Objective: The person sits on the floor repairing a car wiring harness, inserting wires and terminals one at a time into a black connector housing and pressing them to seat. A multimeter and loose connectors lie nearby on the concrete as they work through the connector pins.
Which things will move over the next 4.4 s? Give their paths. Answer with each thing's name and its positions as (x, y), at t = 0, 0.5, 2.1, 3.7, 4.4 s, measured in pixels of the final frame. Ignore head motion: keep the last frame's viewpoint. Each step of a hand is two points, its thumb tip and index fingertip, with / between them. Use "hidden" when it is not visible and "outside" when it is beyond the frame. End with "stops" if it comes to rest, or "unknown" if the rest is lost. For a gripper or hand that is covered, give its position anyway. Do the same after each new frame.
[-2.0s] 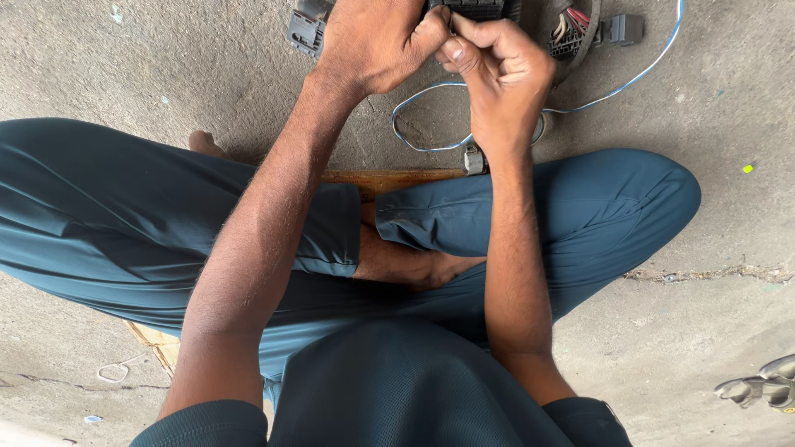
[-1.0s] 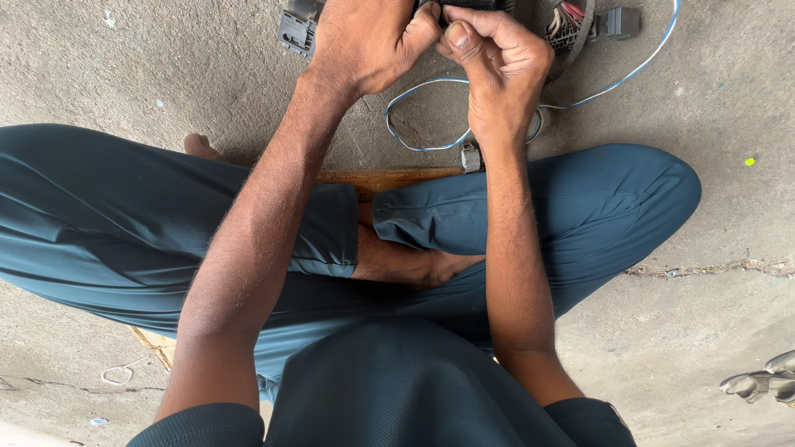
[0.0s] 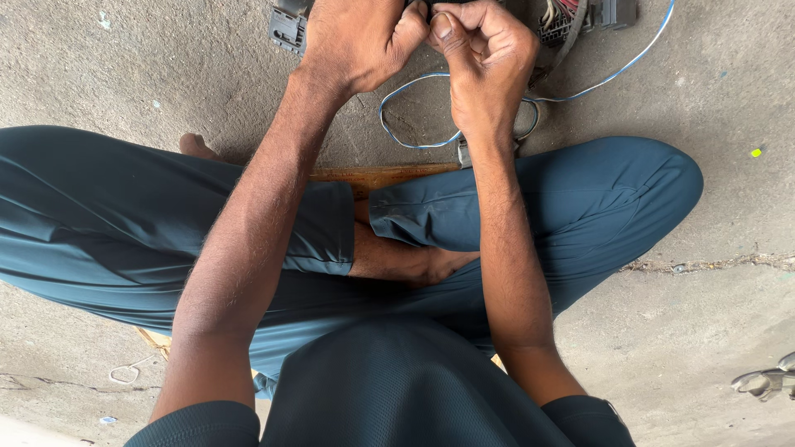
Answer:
black multi-pin connector housing: (435, 4) (427, 8) (446, 7) outside (447, 12)
left hand: (413, 12)/(405, 19) (411, 16)/(405, 16) (417, 20)/(403, 13) (422, 23)/outside (415, 24)/(403, 16)
right hand: (439, 18)/(438, 24) (430, 34)/(437, 20) (435, 25)/(443, 35) (453, 59)/(455, 58) (444, 34)/(449, 54)

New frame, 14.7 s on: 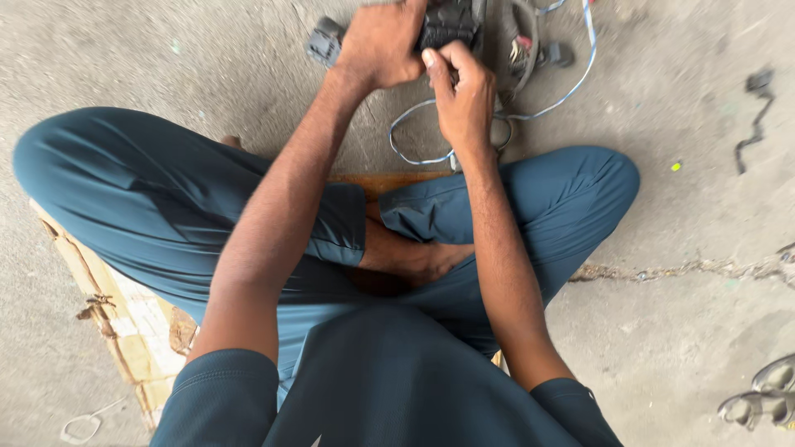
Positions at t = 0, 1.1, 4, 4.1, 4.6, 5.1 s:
black multi-pin connector housing: hidden (443, 27) (461, 52) (463, 51) (461, 52) (453, 37)
blue and white wire: (553, 107) (561, 106) hidden hidden hidden (525, 4)
right hand: (427, 50)/(436, 70) (443, 45)/(437, 53) unknown

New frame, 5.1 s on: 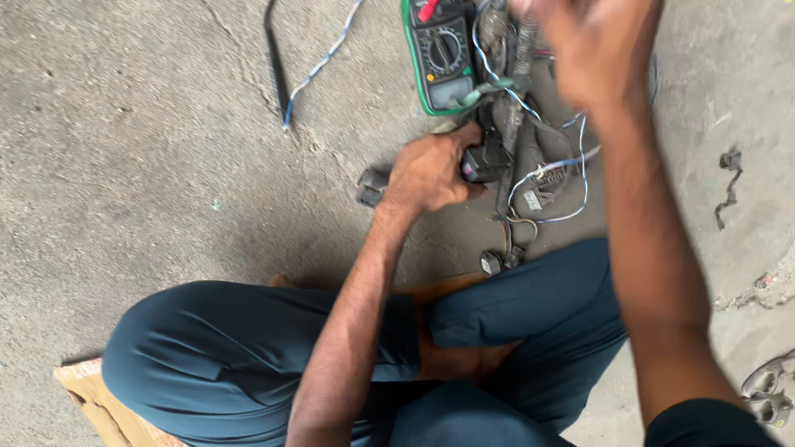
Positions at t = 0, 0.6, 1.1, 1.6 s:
black multi-pin connector housing: (484, 163) (472, 158) (457, 165) (466, 174)
blue and white wire: (584, 186) (586, 207) (593, 205) (591, 202)
left hand: (480, 193)/(473, 147) (480, 182)/(476, 130) (469, 180)/(430, 156) (481, 189)/(441, 165)
right hand: (499, 4)/outside (513, 162)/(510, 161) (502, 173)/(507, 172) (505, 177)/(511, 175)

